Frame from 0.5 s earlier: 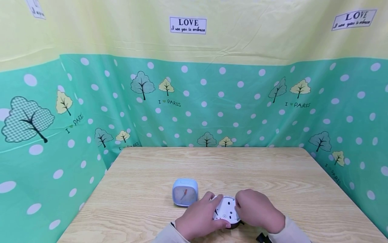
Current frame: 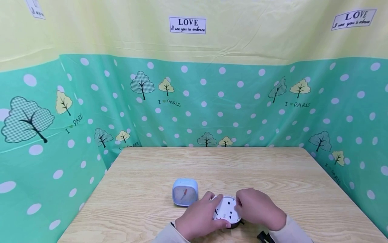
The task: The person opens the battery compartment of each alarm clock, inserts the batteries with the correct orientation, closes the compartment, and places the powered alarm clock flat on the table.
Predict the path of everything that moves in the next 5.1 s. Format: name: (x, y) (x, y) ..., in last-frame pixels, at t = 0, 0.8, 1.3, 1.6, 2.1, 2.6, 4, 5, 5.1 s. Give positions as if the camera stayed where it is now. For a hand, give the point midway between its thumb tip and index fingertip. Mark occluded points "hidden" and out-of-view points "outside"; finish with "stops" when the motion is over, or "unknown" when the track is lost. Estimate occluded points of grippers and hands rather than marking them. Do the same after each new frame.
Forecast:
left hand: (225, 212) (226, 212) (225, 212) (226, 212) (226, 212) (225, 213) (210, 223) (218, 217) (219, 216)
right hand: (236, 210) (233, 209) (234, 208) (233, 208) (234, 208) (235, 208) (235, 202) stops

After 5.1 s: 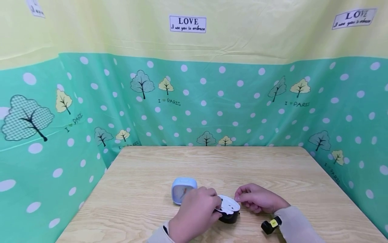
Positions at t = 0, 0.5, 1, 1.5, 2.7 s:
black twin-bell alarm clock with white back: (227, 209) (227, 209) (224, 203) (222, 200) (221, 195)
left hand: (218, 215) (225, 208) (227, 199) (226, 190) (224, 182)

